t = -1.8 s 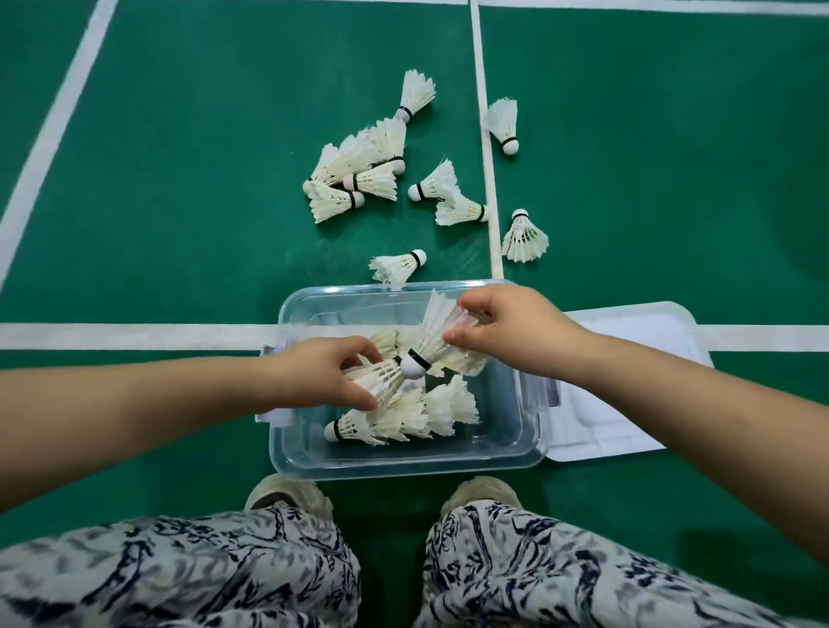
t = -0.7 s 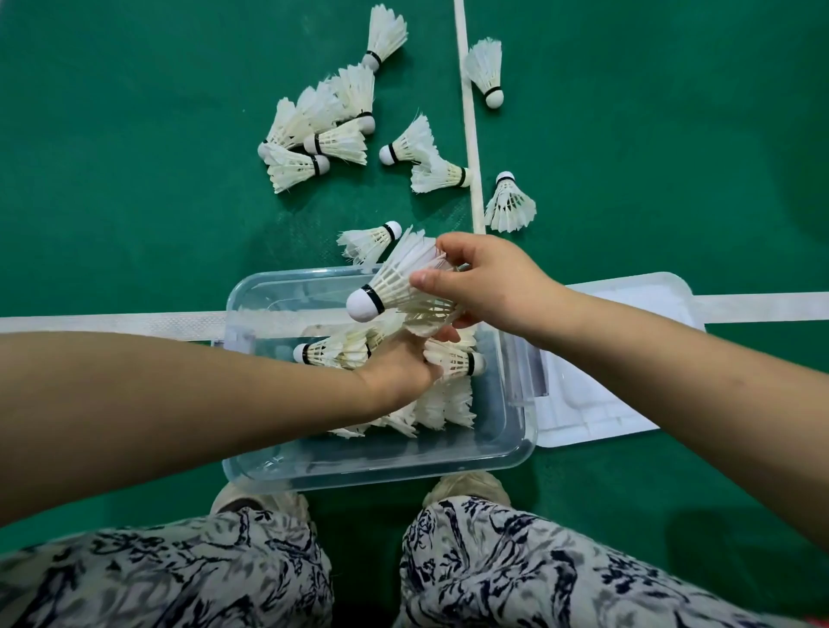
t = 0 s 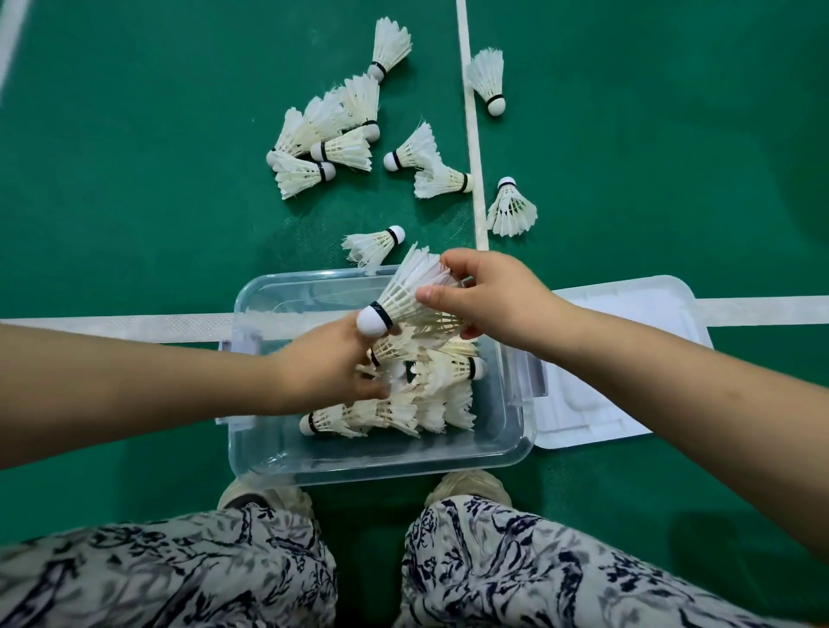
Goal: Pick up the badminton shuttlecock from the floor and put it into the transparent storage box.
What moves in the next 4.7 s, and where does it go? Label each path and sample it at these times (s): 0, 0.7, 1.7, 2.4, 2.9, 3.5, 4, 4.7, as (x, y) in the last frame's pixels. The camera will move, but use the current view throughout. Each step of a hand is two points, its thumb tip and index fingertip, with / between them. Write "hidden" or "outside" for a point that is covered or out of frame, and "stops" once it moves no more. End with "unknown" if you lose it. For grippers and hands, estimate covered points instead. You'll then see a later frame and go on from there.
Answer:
white shuttlecock: (400, 293) (393, 370) (418, 369) (426, 371) stops
white shuttlecock: (438, 324) (428, 334) (434, 310) (376, 338) (367, 355) (399, 373) stops
white shuttlecock: (510, 208) (510, 208) (510, 208) (510, 208) (510, 208) (510, 208) (490, 215) (465, 222)
left hand: (400, 387)/(404, 328) (385, 346)/(383, 325) (413, 388)/(394, 382) (363, 360)/(351, 354) (357, 360)/(329, 366) (394, 402)/(372, 400) (393, 262)/(388, 281) (368, 210)/(367, 232)
right hand: (408, 289)/(424, 297) (391, 358)/(402, 342) (404, 305)/(411, 306) (334, 287)/(332, 305) (367, 259)/(363, 278) (404, 248)/(399, 276) (481, 208)/(467, 200) (476, 208)/(468, 205)

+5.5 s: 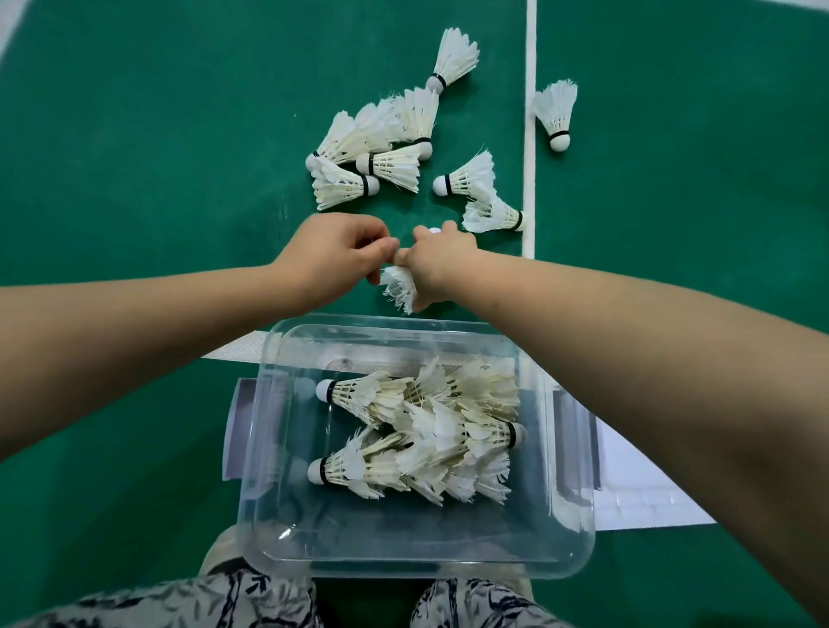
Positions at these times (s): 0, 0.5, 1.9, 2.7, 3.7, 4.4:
white shuttlecock: (434, 246) hidden (443, 411) (460, 400) (387, 409) (341, 425)
white shuttlecock: (402, 285) (402, 248) (389, 422) (415, 436) (401, 347) (401, 347)
left hand: (395, 238)/(392, 261) (392, 253)/(382, 255) (374, 403)/(370, 418) (400, 444)/(389, 449) (355, 470)/(350, 433) (328, 447)/(302, 455)
right hand: (411, 306)/(399, 258) (391, 282)/(411, 238) (420, 455)/(416, 384) (439, 431)/(446, 380) (348, 354)/(369, 387) (408, 427)/(357, 420)

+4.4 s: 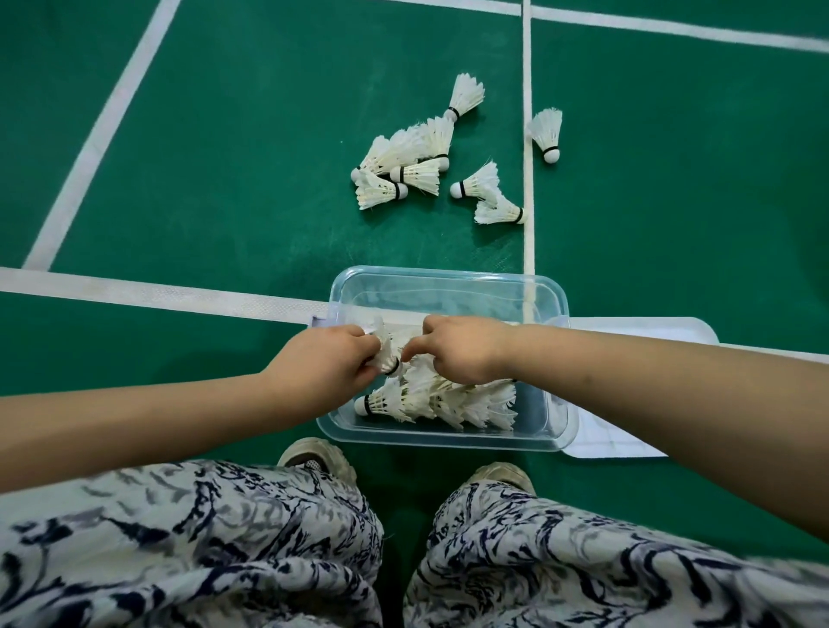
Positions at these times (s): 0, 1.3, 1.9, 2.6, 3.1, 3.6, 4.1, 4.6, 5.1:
transparent storage box: (447, 361) (441, 360) (442, 298) stops
white shuttlecock: (385, 352) (404, 302) stops
white shuttlecock: (418, 176) (418, 176) (418, 176) (418, 176) (418, 176) (418, 176) (423, 176) (431, 175) (429, 144)
white shuttlecock: (478, 184) (478, 184) (478, 184) (478, 184) (478, 184) (478, 184) (468, 181) (470, 183) (474, 124)
white shuttlecock: (499, 210) (499, 210) (499, 210) (499, 210) (499, 210) (499, 210) (496, 215) (494, 220) (493, 175)
left hand: (379, 356)/(360, 361) (413, 282)/(412, 263) (409, 227)/(411, 206) (405, 204)/(422, 183) (481, 166)/(477, 168) (435, 121)/(429, 139) (417, 194)/(423, 159) (419, 183)/(413, 176) (416, 156)/(411, 138)
right hand: (435, 351)/(396, 352) (485, 276)/(492, 270) (485, 218)/(491, 210) (510, 191)/(512, 197) (541, 180)/(542, 176) (476, 161)/(485, 158) (471, 215)/(466, 178) (473, 189)/(469, 171) (476, 133)/(468, 115)

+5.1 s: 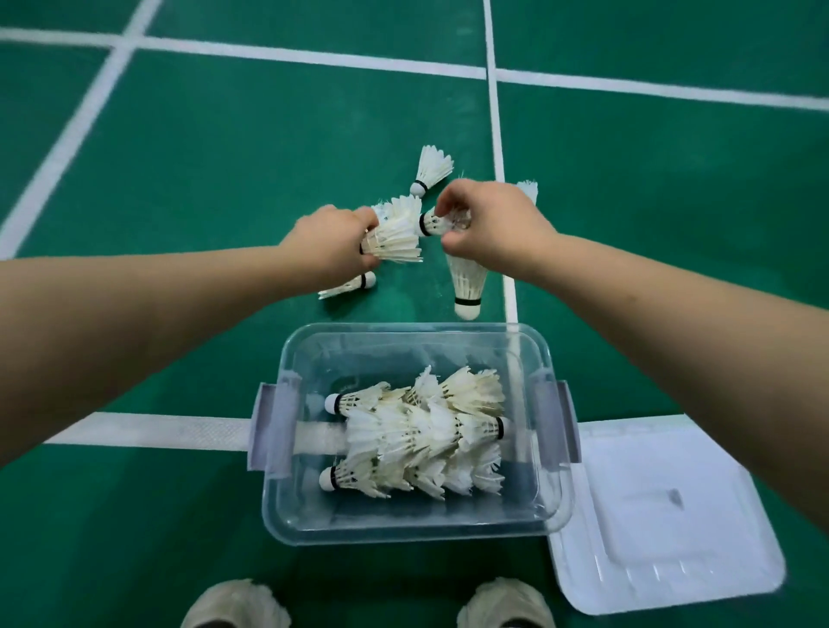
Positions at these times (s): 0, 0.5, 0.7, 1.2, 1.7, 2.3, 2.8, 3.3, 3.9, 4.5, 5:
white shuttlecock: (391, 238) (368, 345) (372, 363) (370, 382) (354, 350) (327, 346) (327, 338) (331, 349) (341, 344) (344, 346) (349, 358)
white shuttlecock: (442, 223) (425, 343) (418, 371) (405, 381) (390, 340) (371, 323) (373, 316) (379, 329) (419, 346) (395, 376) (383, 374)
white shuttlecock: (468, 284) (477, 423) (468, 451) (439, 475) (458, 409) (418, 367) (359, 383) (354, 379) stops
left hand: (376, 254)/(370, 232) (348, 365)/(351, 335) (354, 385)/(362, 348) (395, 414)/(412, 340) (362, 369)/(364, 329) (344, 362)/(338, 315) (344, 355)/(340, 307) (347, 367)/(347, 315) (345, 367)/(352, 314) (341, 376)/(354, 323) (351, 384)/(372, 314)
right hand: (444, 234)/(434, 211) (435, 355)/(422, 333) (425, 383)/(413, 366) (409, 402)/(386, 367) (438, 347)/(451, 341) (441, 342)/(446, 372) (376, 370)/(388, 379) (402, 365)/(423, 354) (442, 370)/(470, 398) (407, 385)/(414, 401) (377, 391)/(405, 384)

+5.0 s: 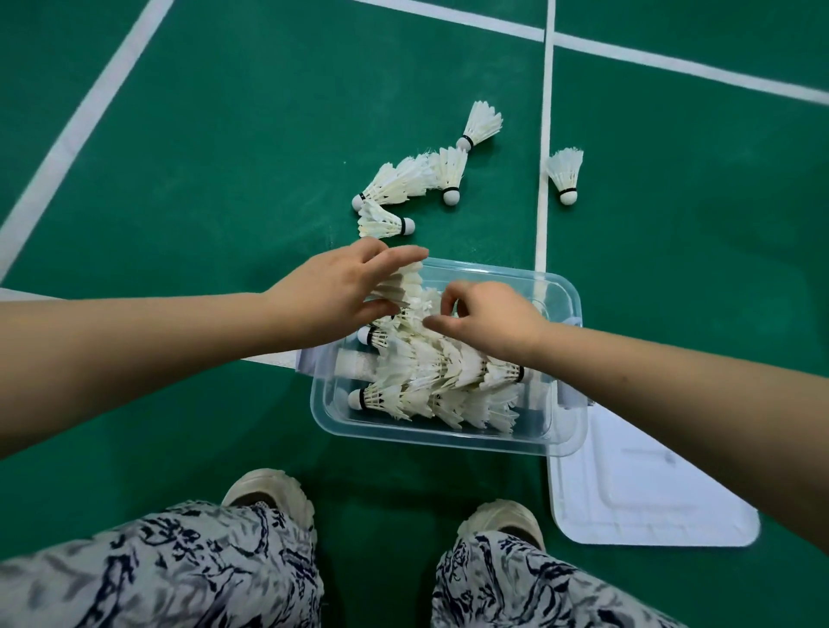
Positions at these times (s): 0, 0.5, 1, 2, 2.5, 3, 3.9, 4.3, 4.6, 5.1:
white shuttlecock: (399, 282) (450, 307) (463, 309) (456, 315) stops
white shuttlecock: (383, 223) (383, 223) (383, 223) (383, 223) (383, 223) (393, 218) (418, 249) (432, 321) (411, 319) (412, 327)
white shuttlecock: (377, 186) (377, 186) (377, 186) (377, 186) (377, 186) (396, 192) (431, 205) (442, 281) (416, 282) (416, 285)
white shuttlecock: (400, 179) (400, 179) (400, 179) (400, 179) (400, 179) (413, 179) (477, 188) (481, 271) (450, 269) (451, 272)
white shuttlecock: (418, 172) (418, 172) (418, 172) (418, 172) (418, 172) (427, 169) (524, 163) (525, 304) (518, 333) (505, 321)
left hand: (400, 303)/(426, 242) (456, 335)/(477, 245) (411, 289)/(448, 228) (408, 288)/(442, 236) (409, 229)/(408, 159) (395, 228)/(403, 184) (413, 266)/(460, 176) (431, 337)/(472, 265) (410, 337)/(439, 263) (415, 342)/(439, 265)
right hand: (419, 316)/(443, 315) (457, 325)/(492, 346) (473, 310)/(490, 323) (463, 268)/(493, 304) (442, 201)/(451, 209) (444, 220)/(448, 226) (523, 151)/(563, 140) (502, 250)/(513, 270) (532, 276)/(546, 289) (489, 340)/(515, 351)

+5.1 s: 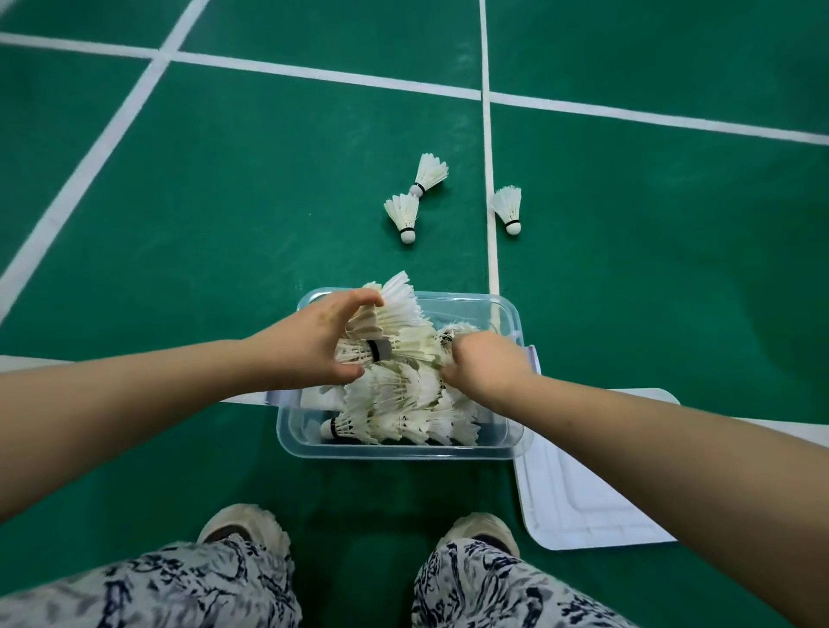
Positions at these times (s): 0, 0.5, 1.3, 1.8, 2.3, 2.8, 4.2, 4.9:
white shuttlecock: (363, 351) (359, 351) (352, 349) (383, 375) (363, 365) (360, 365) (337, 359) (332, 369)
white shuttlecock: (367, 315) (360, 315) (356, 315) (394, 336) (372, 332) (366, 332) (340, 426) (336, 414)
white shuttlecock: (396, 300) (391, 301) (387, 302) (436, 318) (452, 331) (456, 338) (446, 345) (446, 345)
white shuttlecock: (455, 341) (461, 330) (426, 340) stops
left hand: (368, 365)/(385, 295) (365, 367)/(382, 296) (359, 366)/(377, 297) (387, 390)/(420, 314) (368, 381)/(391, 305) (368, 382)/(389, 306) (342, 376)/(355, 331) (339, 386)/(351, 346)
right hand: (443, 360)/(467, 368) (473, 327)/(476, 344) (433, 334)/(435, 335) (435, 330)/(440, 343) (460, 323)/(471, 340) (448, 330)/(474, 324) (369, 432)/(380, 448) (362, 414)/(381, 434)

